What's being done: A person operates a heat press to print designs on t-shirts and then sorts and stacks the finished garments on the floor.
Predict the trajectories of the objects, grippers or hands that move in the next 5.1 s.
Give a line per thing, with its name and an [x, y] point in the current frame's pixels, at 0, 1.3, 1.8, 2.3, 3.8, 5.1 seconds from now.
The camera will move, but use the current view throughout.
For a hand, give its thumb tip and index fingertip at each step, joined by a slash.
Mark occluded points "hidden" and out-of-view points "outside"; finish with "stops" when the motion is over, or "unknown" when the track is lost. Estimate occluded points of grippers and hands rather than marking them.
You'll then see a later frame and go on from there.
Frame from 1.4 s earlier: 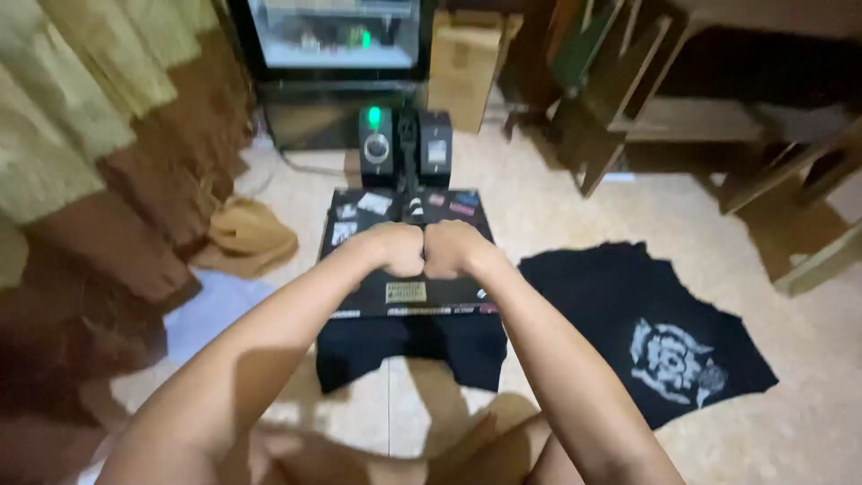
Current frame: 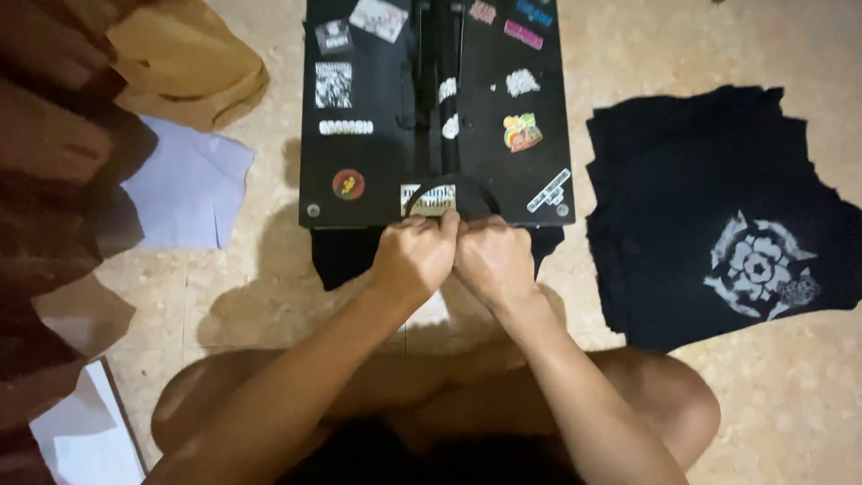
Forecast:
black heat press lid with stickers and lever handle: [436, 97] [437, 114] [437, 110] [438, 112] [440, 117] [462, 133]
left hand: [445, 232]/[446, 232] [441, 231]/[439, 241] [436, 246]/[440, 228] [432, 251]/[438, 237] [437, 260]/[438, 236] [468, 240]/[469, 233]
right hand: [461, 235]/[470, 242] [459, 237]/[462, 246] [459, 236]/[457, 241] [457, 238]/[460, 244] [453, 240]/[455, 249] [447, 261]/[455, 250]

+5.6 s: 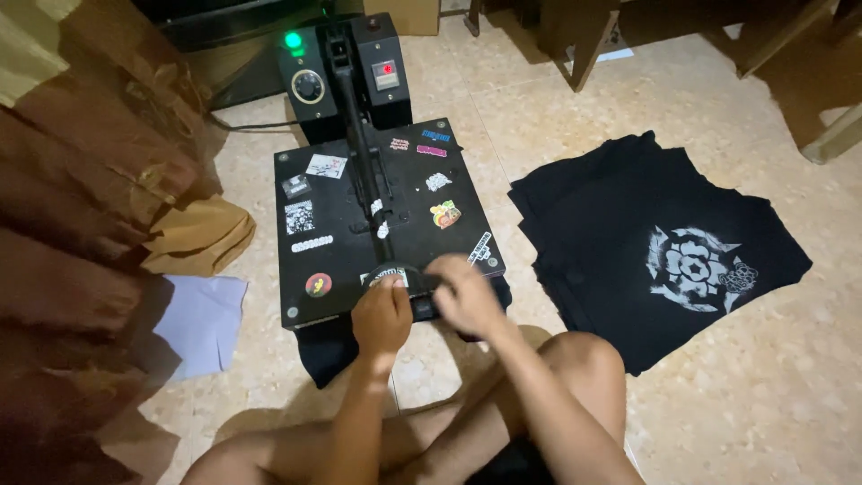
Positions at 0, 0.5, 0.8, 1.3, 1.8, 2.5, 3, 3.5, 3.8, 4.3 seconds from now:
right hand: [440, 289]/[427, 270] [430, 235]/[448, 216] [432, 231]/[450, 213] [438, 232]/[456, 218] [438, 235]/[455, 218] [433, 236]/[455, 219] [428, 238]/[454, 219] stops

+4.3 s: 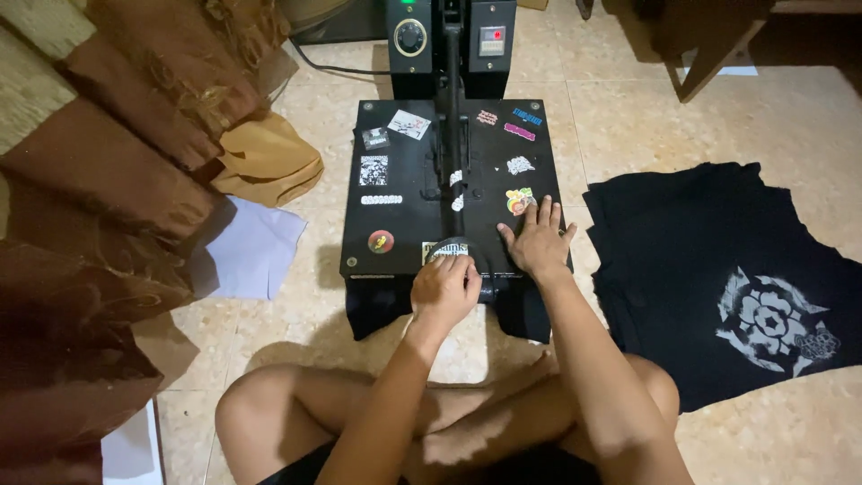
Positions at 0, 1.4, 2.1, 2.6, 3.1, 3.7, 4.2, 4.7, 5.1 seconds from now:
left hand: [471, 268]/[469, 268] [472, 290]/[464, 274] stops
right hand: [501, 224]/[531, 206] [446, 269]/[442, 266] stops

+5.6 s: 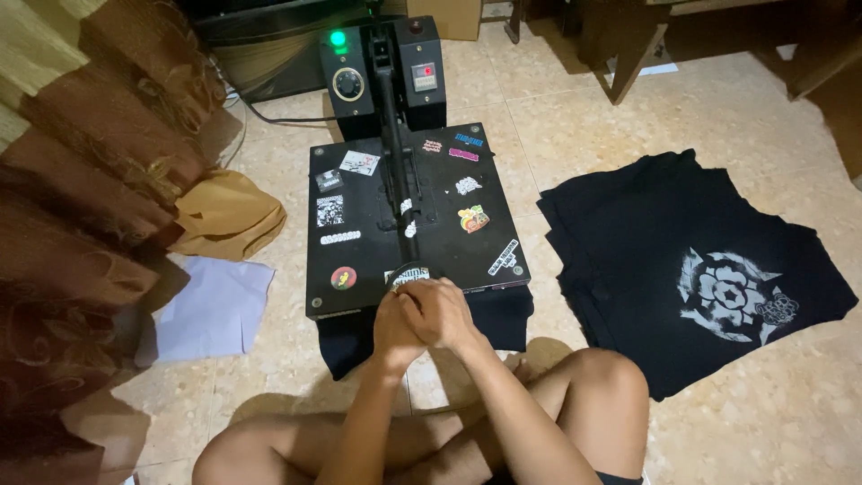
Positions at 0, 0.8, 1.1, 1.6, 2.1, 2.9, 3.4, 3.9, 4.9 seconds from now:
black heat press lid with stickers and lever handle: [407, 216] [407, 215] [407, 214] [408, 214] [407, 216] [406, 217] [405, 222] [407, 220] [450, 206]
black shirt panel with white flower print: [688, 267] [688, 267] [688, 267] [688, 267] [688, 267] [688, 267] [688, 267] [688, 267] [642, 279]
left hand: [435, 313]/[425, 307] [437, 314]/[425, 304] [439, 314]/[427, 304] [435, 314]/[425, 305] [435, 314]/[425, 307] [435, 317]/[425, 308] [423, 317]/[416, 307] [439, 313]/[431, 292] [627, 328]/[617, 305]
right hand: [398, 300]/[399, 299] [400, 298]/[399, 295] [401, 300]/[401, 297] [401, 300]/[399, 296] [402, 301]/[397, 296] [400, 300]/[400, 299] [400, 305]/[400, 302] [496, 279]/[487, 274] [616, 347]/[615, 344]

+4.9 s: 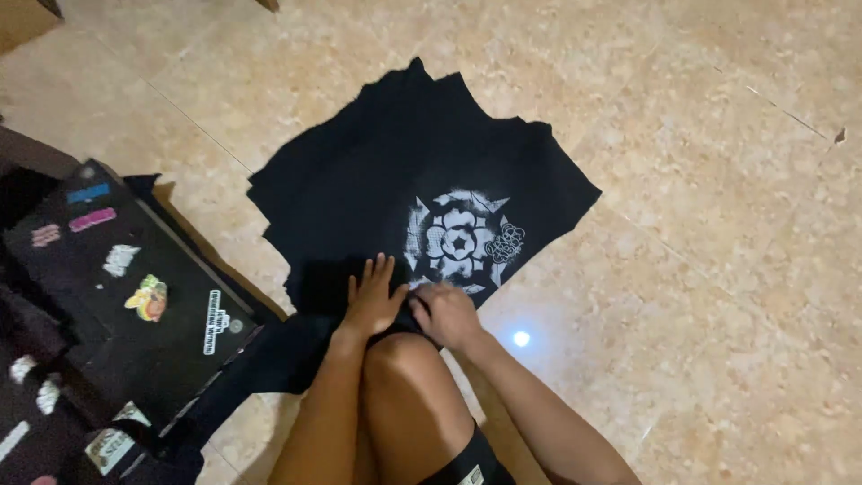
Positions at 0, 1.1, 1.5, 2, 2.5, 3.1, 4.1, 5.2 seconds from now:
black shirt panel with white flower print: [411, 202] [399, 185] stops
left hand: [406, 283]/[391, 260] [394, 264]/[379, 223] [411, 240]/[401, 209] [405, 239]/[398, 215] [403, 237]/[399, 215] [402, 236]/[400, 225] [395, 234]/[396, 233] [162, 480]/[180, 460]
right hand: [411, 305]/[414, 296] [450, 208]/[467, 186] [419, 220]/[435, 189] [456, 216]/[471, 189] [428, 226]/[434, 197] [409, 228]/[419, 226] stops

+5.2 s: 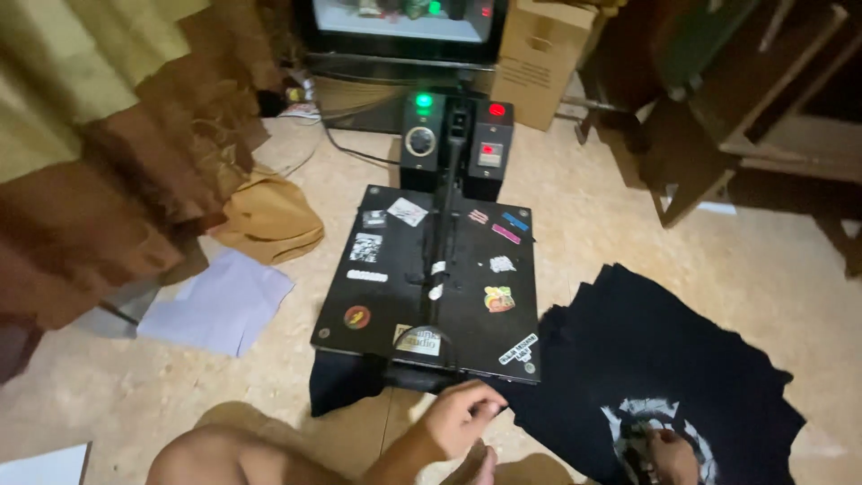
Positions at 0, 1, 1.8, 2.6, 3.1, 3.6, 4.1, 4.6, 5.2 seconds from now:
black heat press lid with stickers and lever handle: [435, 278] [435, 272] [437, 262] [441, 266] [434, 263] [422, 272] [427, 257] stops
left hand: [494, 404]/[504, 405] [435, 397]/[429, 379] [422, 361]/[427, 360] [428, 361]/[430, 367] unknown
right hand: [653, 432]/[650, 436] [435, 412]/[427, 414] [432, 392]/[438, 367] [442, 383]/[443, 372] [437, 357]/[433, 367] [465, 194]/[468, 187] [429, 294]/[442, 291] [449, 260]/[445, 262] [381, 195]/[402, 162]

